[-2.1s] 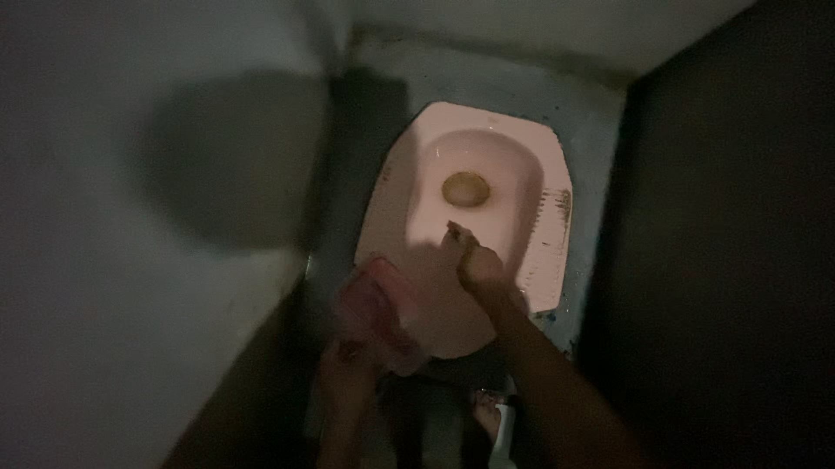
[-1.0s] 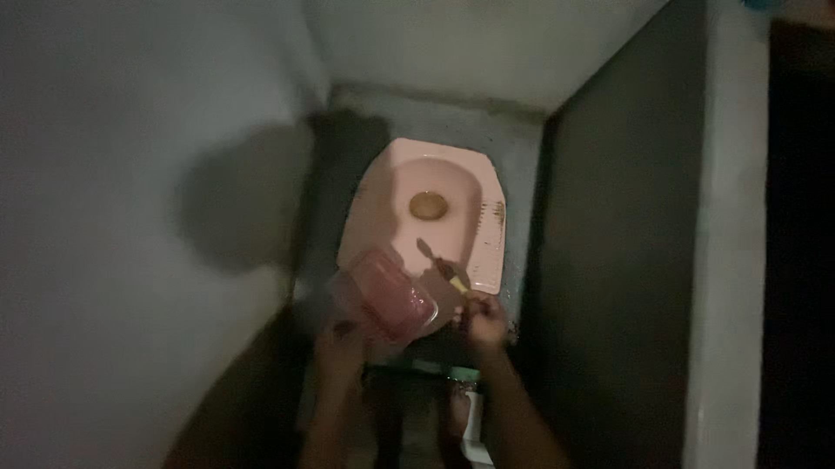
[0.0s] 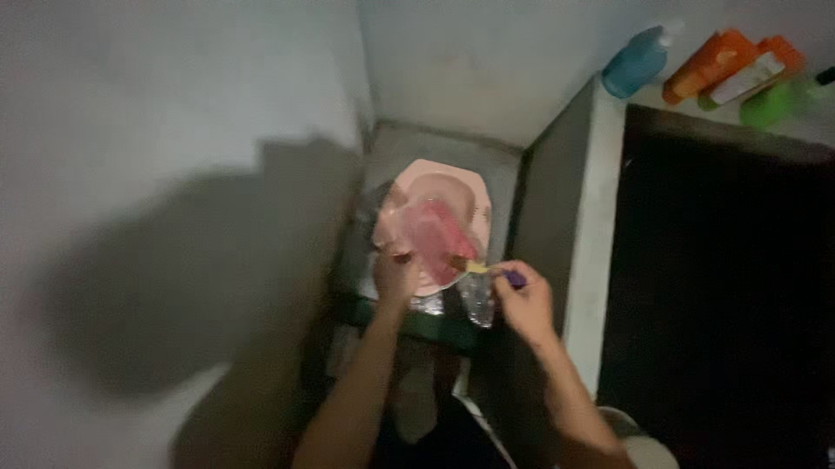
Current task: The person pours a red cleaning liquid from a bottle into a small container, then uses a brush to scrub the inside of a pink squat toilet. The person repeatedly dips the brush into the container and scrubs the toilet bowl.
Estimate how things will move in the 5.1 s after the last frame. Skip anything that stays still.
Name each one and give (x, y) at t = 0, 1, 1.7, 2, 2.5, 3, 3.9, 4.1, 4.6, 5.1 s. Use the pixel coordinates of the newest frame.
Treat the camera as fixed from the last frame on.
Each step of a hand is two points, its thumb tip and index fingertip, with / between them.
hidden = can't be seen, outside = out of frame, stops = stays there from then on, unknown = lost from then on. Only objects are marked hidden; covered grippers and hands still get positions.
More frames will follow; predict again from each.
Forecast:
clear rectangular plastic container: (431, 244) (418, 230) (410, 225) (408, 224) (425, 229) (428, 235) (421, 236) (421, 235) (416, 242) (410, 245)
small brush with yellow and purple handle: (483, 270) (466, 260) (457, 262) (479, 253) (508, 253) (487, 241) (491, 229) (491, 232) (482, 239) (487, 222)
left hand: (415, 253)/(407, 249) (398, 248)/(391, 249) (387, 245)/(383, 242) (388, 244)/(383, 244) (409, 251)/(403, 248) (415, 250)/(407, 248) (406, 246)/(401, 246) (405, 248)/(399, 246) (405, 257)/(395, 255) (397, 256)/(390, 255)
right hand: (496, 274)/(491, 272) (483, 266)/(480, 260) (474, 267)/(474, 263) (503, 258)/(494, 260) (524, 262)/(517, 261) (488, 243)/(491, 241) (484, 231)/(491, 232) (484, 234)/(490, 234) (483, 240)/(487, 238) (487, 222)/(492, 220)

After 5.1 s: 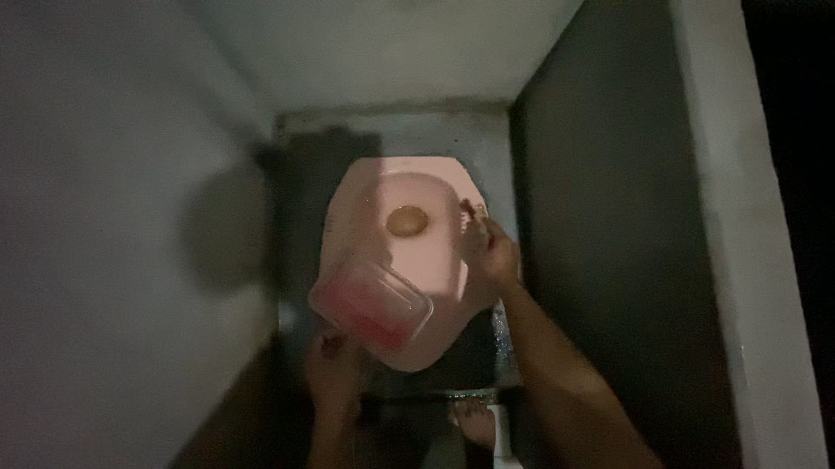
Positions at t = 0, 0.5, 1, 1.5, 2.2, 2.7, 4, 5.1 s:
clear rectangular plastic container: (372, 304) (370, 305) (360, 309) (350, 307) (341, 332) (348, 340) (349, 344) (393, 332)
small brush with yellow and purple handle: (480, 224) (480, 199) (482, 211) (493, 245) (477, 225) (471, 297) (465, 348) (499, 304)
left hand: (355, 331)/(346, 328) (355, 334)/(346, 333) (347, 336)/(341, 343) (341, 333)/(326, 333) (328, 369)/(316, 363) (335, 372)/(327, 369) (337, 374)/(332, 372) (373, 366)/(370, 361)
right hand: (481, 225)/(487, 217) (471, 203)/(481, 197) (474, 213)/(480, 211) (495, 250)/(496, 244) (476, 233)/(483, 219) (477, 304)/(471, 289) (479, 351)/(471, 334) (513, 323)/(511, 311)

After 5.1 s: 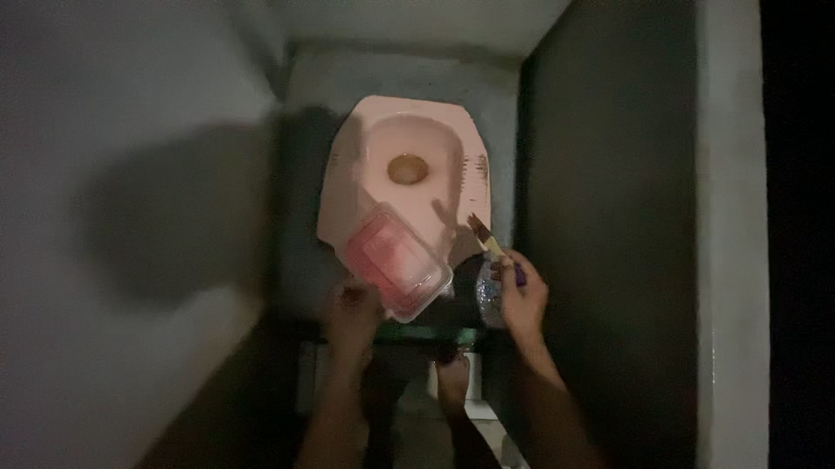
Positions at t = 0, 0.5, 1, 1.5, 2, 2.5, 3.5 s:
clear rectangular plastic container: (394, 262) (399, 252) (401, 252) (361, 253) (350, 257) (354, 266) (335, 278)
small brush with yellow and purple handle: (494, 248) (442, 283) (489, 266) (438, 301) (479, 283) (435, 274) (386, 243)
left hand: (373, 290)/(370, 287) (380, 278)/(377, 280) (378, 279)/(375, 276) (353, 278)/(340, 275) (338, 292)/(329, 285) (340, 292)/(332, 288) (323, 310)/(313, 306)
right hand: (507, 265)/(505, 255) (455, 303)/(454, 281) (514, 281)/(502, 274) (458, 299)/(454, 289) (475, 292)/(475, 292) (432, 273)/(445, 273) (389, 251)/(386, 245)

